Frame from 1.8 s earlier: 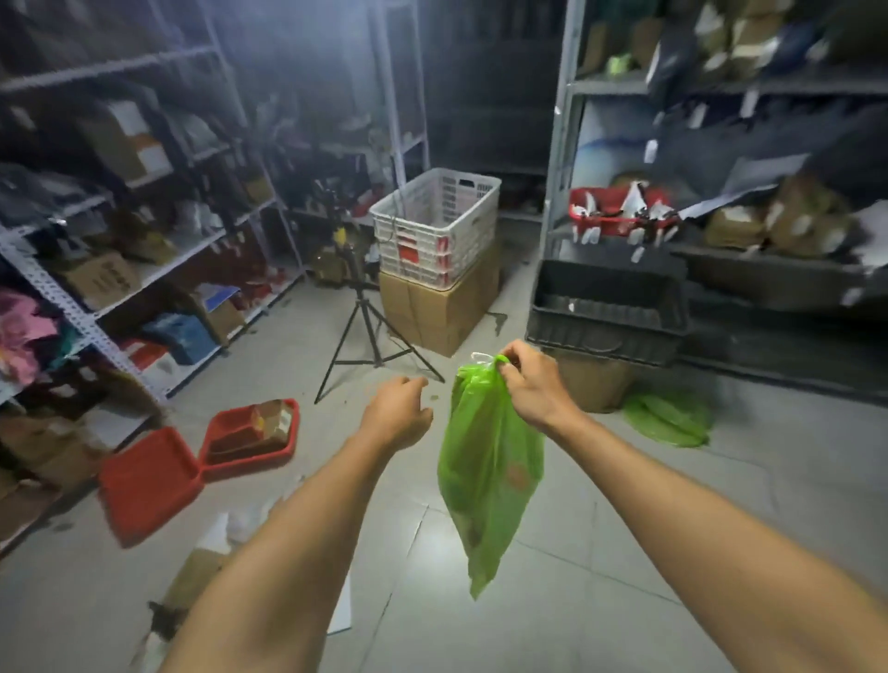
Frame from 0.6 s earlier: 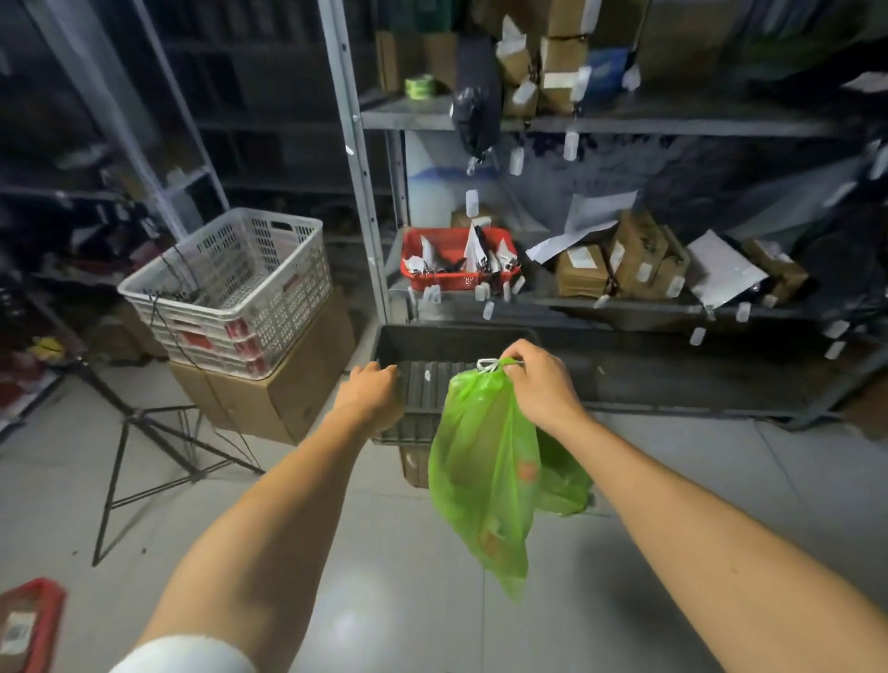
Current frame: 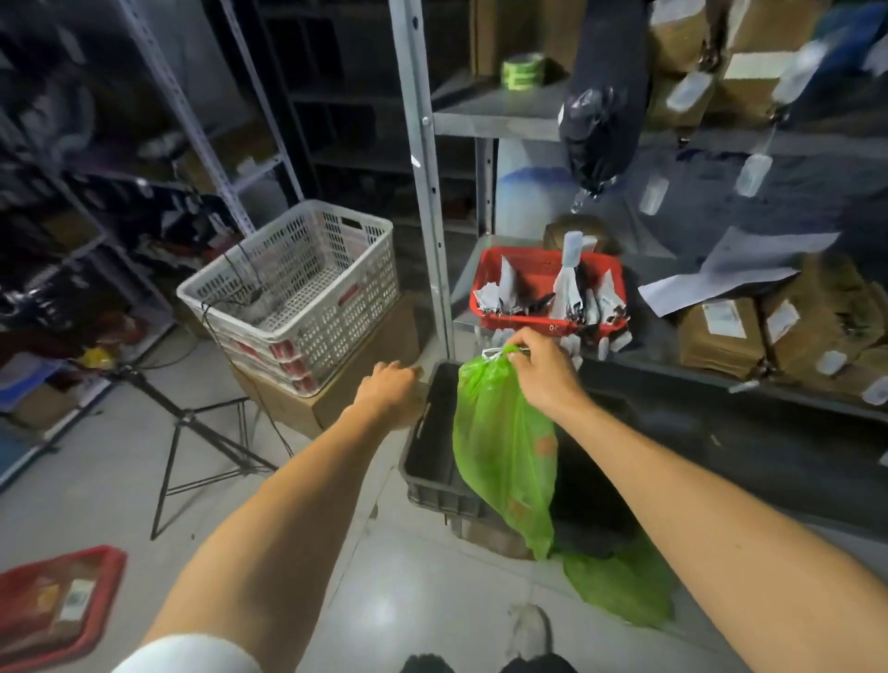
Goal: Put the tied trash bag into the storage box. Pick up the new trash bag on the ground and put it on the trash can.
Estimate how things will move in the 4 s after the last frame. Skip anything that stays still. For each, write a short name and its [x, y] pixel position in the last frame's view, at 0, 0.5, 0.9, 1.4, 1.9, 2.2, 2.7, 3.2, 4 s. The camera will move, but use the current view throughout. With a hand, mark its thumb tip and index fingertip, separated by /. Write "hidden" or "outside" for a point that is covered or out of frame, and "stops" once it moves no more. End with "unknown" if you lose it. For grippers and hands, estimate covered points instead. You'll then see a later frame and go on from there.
tied green trash bag with white drawstring: [506, 444] [473, 407] [466, 396] [470, 415] [477, 413] [496, 420] stops
left hand: [420, 396]/[419, 380] [408, 364]/[402, 350] [408, 347]/[409, 338] [425, 373]/[426, 366] [441, 362]/[443, 357] [468, 346]/[470, 336] [576, 350]/[579, 332] [659, 411]/[670, 398] [773, 554]/[768, 533]
right hand: [512, 351]/[504, 352] [489, 345]/[478, 345] [470, 346]/[464, 346] [475, 381]/[467, 382] [491, 378]/[487, 374] [528, 359]/[533, 343] [653, 376]/[669, 352] [742, 486]/[769, 465] [863, 633]/[873, 612]

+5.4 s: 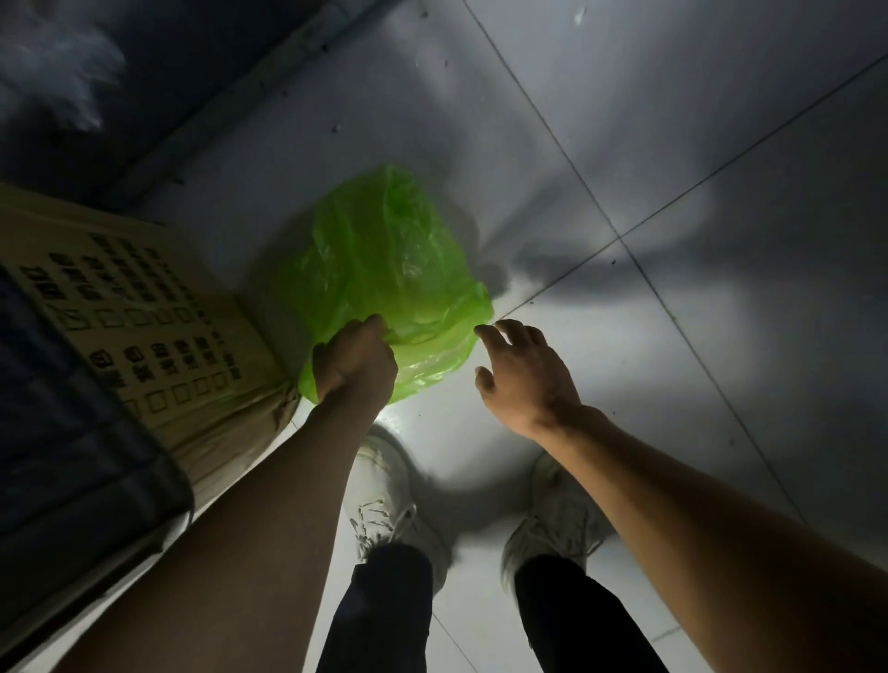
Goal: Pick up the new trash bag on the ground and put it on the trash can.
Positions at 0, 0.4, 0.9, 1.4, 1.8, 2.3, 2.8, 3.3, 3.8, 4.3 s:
empty green trash bag: [388, 284] [416, 312] hidden hidden hidden hidden hidden hidden hidden hidden
left hand: [374, 346]/[380, 330] [420, 266]/[412, 234] unknown
right hand: [485, 370]/[483, 328] [686, 390]/[677, 271] unknown

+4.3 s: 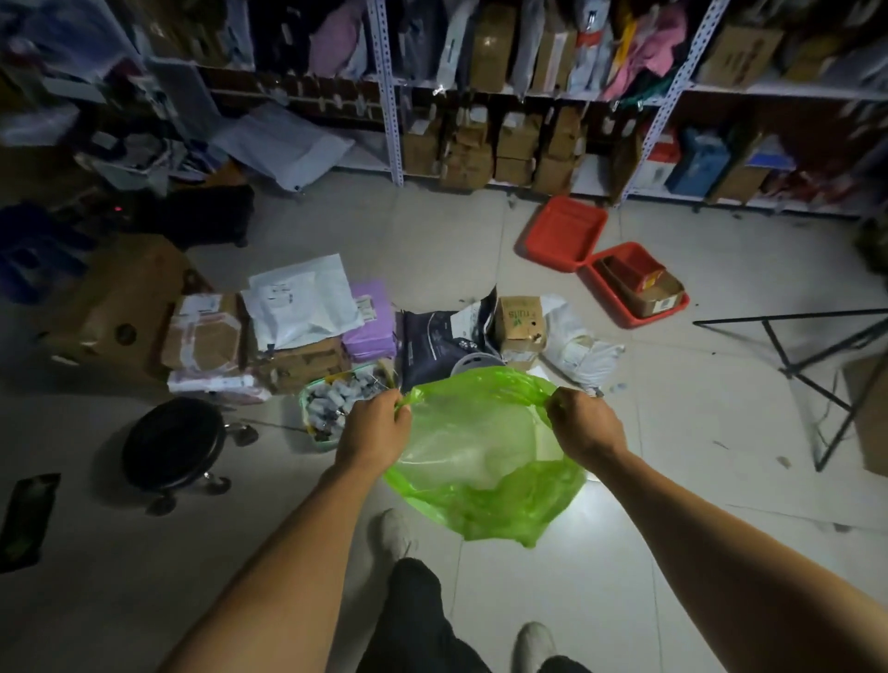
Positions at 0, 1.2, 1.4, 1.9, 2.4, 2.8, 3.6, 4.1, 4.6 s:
empty green trash bag: [481, 455] [484, 343] [484, 344] [468, 368] [459, 369] [467, 369] [473, 376] [481, 382] [469, 383]
left hand: [403, 406]/[396, 418] [430, 322]/[423, 325] [429, 331]/[424, 335] [435, 338]/[431, 344] [431, 326]/[430, 331] [441, 324]/[439, 330] [463, 332]/[452, 336] [468, 357]/[461, 335] [461, 345]/[455, 330]
right hand: [552, 403]/[556, 413] [529, 349]/[539, 349] [524, 350]/[530, 353] [495, 347]/[506, 350] [491, 363]/[497, 367] [502, 364]/[506, 367] [488, 354]/[489, 350] [486, 360]/[488, 354] [473, 369]/[477, 360]

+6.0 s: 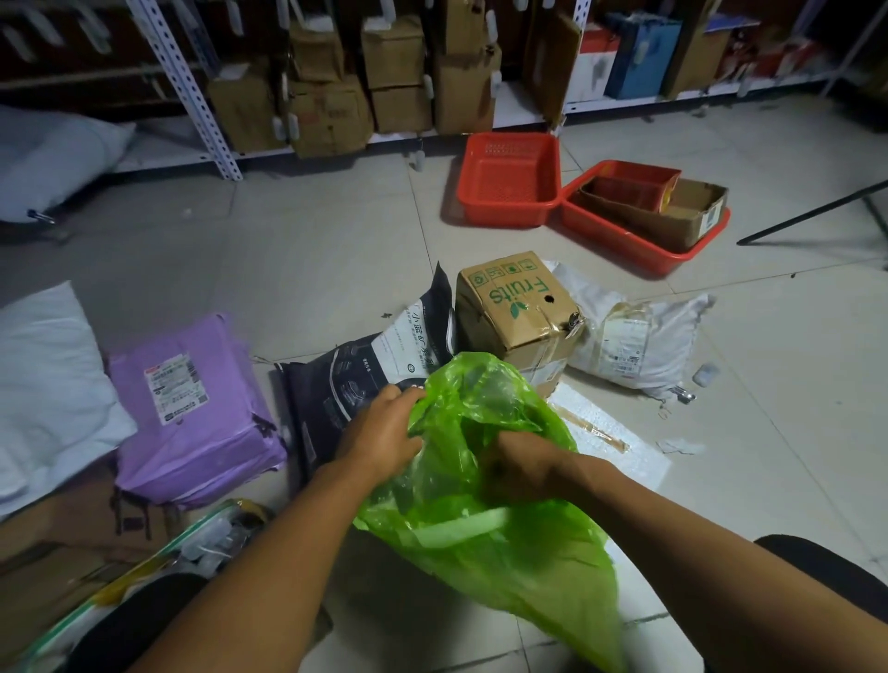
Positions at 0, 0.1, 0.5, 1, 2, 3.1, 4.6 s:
empty green trash bag: [493, 500] [476, 478] [467, 446] [482, 450] [496, 448] [489, 479] [503, 466]
left hand: [423, 440]/[424, 389] [421, 433]/[419, 385] [450, 444]/[415, 380] [442, 460]/[422, 374] [456, 483]/[427, 391] [436, 546]/[414, 430] [452, 520]/[420, 413]
right hand: [491, 486]/[500, 491] [482, 451]/[477, 451] [477, 429]/[476, 406] [461, 472]/[471, 439] [506, 497]/[483, 452] [543, 550]/[556, 547] [594, 449]/[572, 417]

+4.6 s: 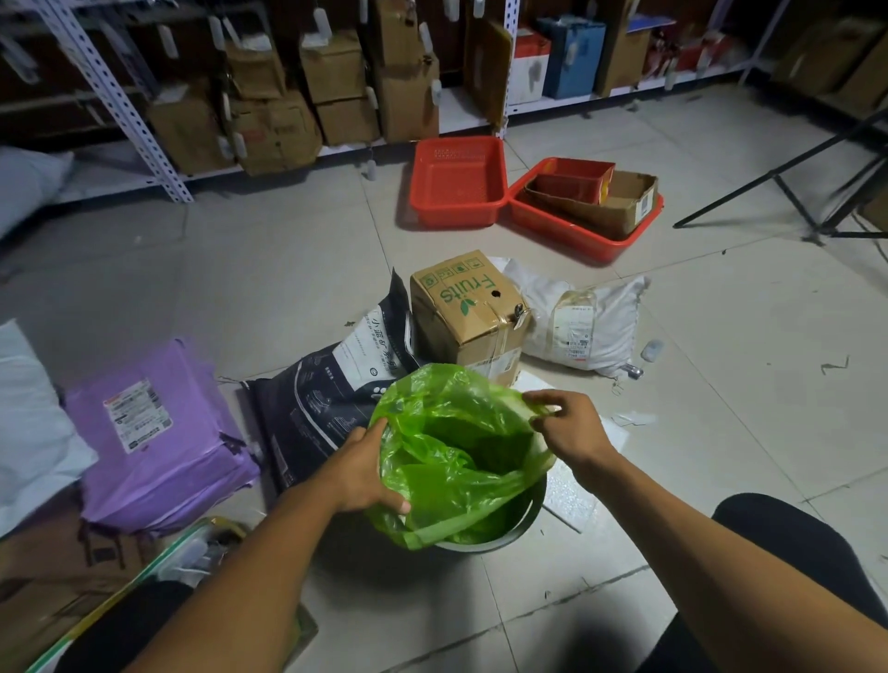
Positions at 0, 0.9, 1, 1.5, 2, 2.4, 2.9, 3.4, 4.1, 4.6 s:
empty green trash bag: [461, 452] [462, 476] [464, 477] [469, 476] [471, 471] [473, 477] [459, 486] [471, 479] [479, 492] [478, 498]
left hand: [417, 507]/[382, 412] [420, 553]/[392, 439] [415, 559]/[385, 438] [387, 531]/[371, 439] [389, 445]/[387, 435] [395, 465]/[397, 420] [399, 479]/[393, 424] [390, 478]/[392, 410] [390, 480]/[394, 418] [390, 484]/[392, 421]
right hand: [541, 426]/[520, 400] [535, 497]/[528, 456] [540, 512]/[524, 463] [562, 488]/[556, 459] [551, 423]/[543, 426] [560, 455]/[540, 450] [477, 427]/[473, 419] [426, 521]/[419, 484] [426, 532]/[418, 484] [428, 534]/[427, 491]

